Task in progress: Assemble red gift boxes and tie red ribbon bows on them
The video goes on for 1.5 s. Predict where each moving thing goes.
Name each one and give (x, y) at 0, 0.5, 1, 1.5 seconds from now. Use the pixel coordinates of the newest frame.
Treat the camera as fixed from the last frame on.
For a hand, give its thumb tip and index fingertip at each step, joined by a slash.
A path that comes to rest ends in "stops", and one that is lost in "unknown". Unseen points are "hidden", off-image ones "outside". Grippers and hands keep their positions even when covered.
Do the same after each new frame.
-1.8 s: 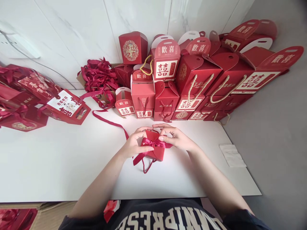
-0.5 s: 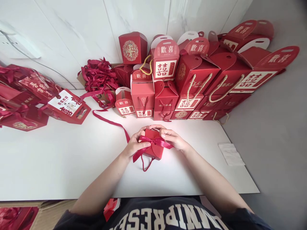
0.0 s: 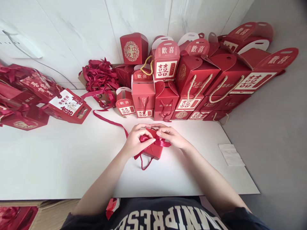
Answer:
left hand: (153, 139)/(152, 140) (153, 144)/(152, 141) (148, 141)/(141, 143) (150, 146)/(140, 143)
right hand: (158, 133)/(161, 141) (159, 128)/(155, 136) (161, 135)/(164, 143) (162, 134)/(165, 143)

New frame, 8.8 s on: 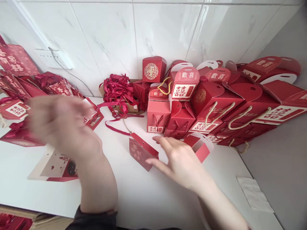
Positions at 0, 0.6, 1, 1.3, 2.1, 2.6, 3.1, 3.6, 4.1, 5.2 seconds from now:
red floral-print gift box: (142, 151) (151, 172) (152, 170) (152, 168) (158, 165) (158, 165) (158, 165) (157, 159) (154, 150) (156, 149)
short red handle strap: (133, 116) (133, 116) (138, 116) (138, 117) (147, 121) (181, 142) (178, 140) hidden hidden hidden
left hand: (103, 107)/(103, 111) (125, 118)/(124, 119) (136, 121)/(137, 119) (139, 121)/(140, 119) (146, 108)/(144, 109) (167, 137)/(175, 140) (166, 150)/(170, 132) (155, 144)/(143, 155) (148, 137)/(136, 149) (144, 140)/(151, 144)
right hand: (153, 157)/(156, 143) (169, 164)/(174, 176) (168, 161)/(172, 171) (167, 160)/(171, 170) (170, 137)/(165, 133) (178, 145)/(180, 141) (193, 137)/(197, 136) (176, 169)/(171, 173) (156, 172)/(158, 183) (158, 194)/(161, 204)

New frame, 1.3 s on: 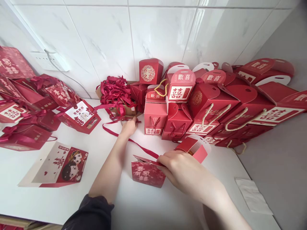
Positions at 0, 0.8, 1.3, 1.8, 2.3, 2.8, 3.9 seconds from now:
red floral-print gift box: (148, 172) (155, 169) (155, 169) (155, 169) (154, 163) (149, 154) (152, 152)
short red handle strap: (136, 119) (142, 125) (174, 147) (172, 145) hidden hidden hidden
left hand: (137, 123)/(138, 121) (142, 111)/(141, 112) (163, 141)/(170, 144) (162, 154)/(166, 135) (152, 147)/(140, 159) (143, 140)/(132, 153) (140, 144)/(147, 147)
right hand: (164, 164)/(168, 173) (166, 141)/(162, 136) (174, 149)/(175, 146) (188, 141)/(192, 140) (172, 174)/(167, 178) (152, 177)/(154, 188) (154, 200)/(158, 210)

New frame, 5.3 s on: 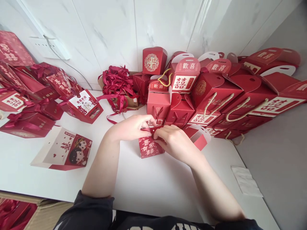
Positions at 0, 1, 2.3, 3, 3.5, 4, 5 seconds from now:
red floral-print gift box: (151, 144) (151, 145) (153, 145) (153, 145) (152, 147) (152, 146) (156, 140)
short red handle strap: (153, 131) (145, 147) (151, 145) (147, 146) (146, 147) (144, 145) (165, 146)
left hand: (151, 135)/(155, 128) (151, 133)/(150, 139) (150, 133)/(149, 136) (150, 134)/(153, 135) (148, 138)/(148, 142) (151, 134)/(149, 137) (154, 131)/(147, 134)
right hand: (159, 138)/(157, 141) (158, 136)/(156, 137) (154, 136)/(155, 137) (154, 137)/(158, 137) (150, 138)/(161, 135) (156, 134)/(156, 131) (160, 130)/(159, 130)

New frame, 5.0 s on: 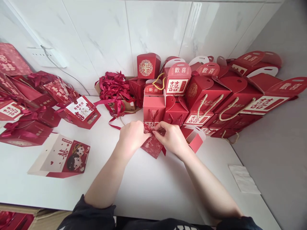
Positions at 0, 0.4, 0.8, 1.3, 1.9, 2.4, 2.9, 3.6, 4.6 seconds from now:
red floral-print gift box: (153, 143) (151, 142) (149, 143) (150, 143) (154, 146) (154, 151) (152, 151) stops
short red handle strap: (162, 148) (162, 149) (159, 144) (156, 137) (151, 129) (151, 131) (159, 129) (154, 132) (153, 135)
left hand: (150, 134)/(144, 137) (141, 135)/(139, 137) (142, 121)/(145, 121) (151, 133)/(151, 104) (155, 140)/(158, 107) (154, 147)/(162, 114) (154, 141)/(162, 126) (153, 141)/(154, 139) (153, 143)/(152, 140)
right hand: (156, 132)/(155, 132) (155, 134)/(154, 134) (152, 136)/(152, 136) (154, 135)/(154, 135) (160, 129)/(153, 124) (163, 128)/(158, 124) (170, 125)/(168, 128) (160, 135)/(155, 140) (159, 139)/(156, 144)

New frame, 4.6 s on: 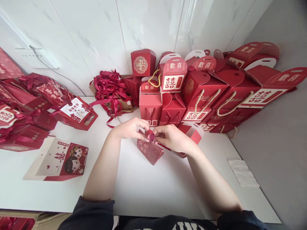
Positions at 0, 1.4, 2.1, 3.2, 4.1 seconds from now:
red floral-print gift box: (150, 149) (151, 149) (150, 140) stops
short red handle strap: (150, 134) (147, 131) (150, 126) (152, 127) (153, 127)
left hand: (150, 142)/(149, 139) (150, 138)/(139, 137) (149, 132)/(148, 135) (148, 132)/(145, 137) (150, 133)/(144, 135)
right hand: (156, 138)/(154, 143) (153, 135)/(154, 136) (153, 134)/(155, 133) (152, 134)/(158, 133) (156, 133)/(154, 131)

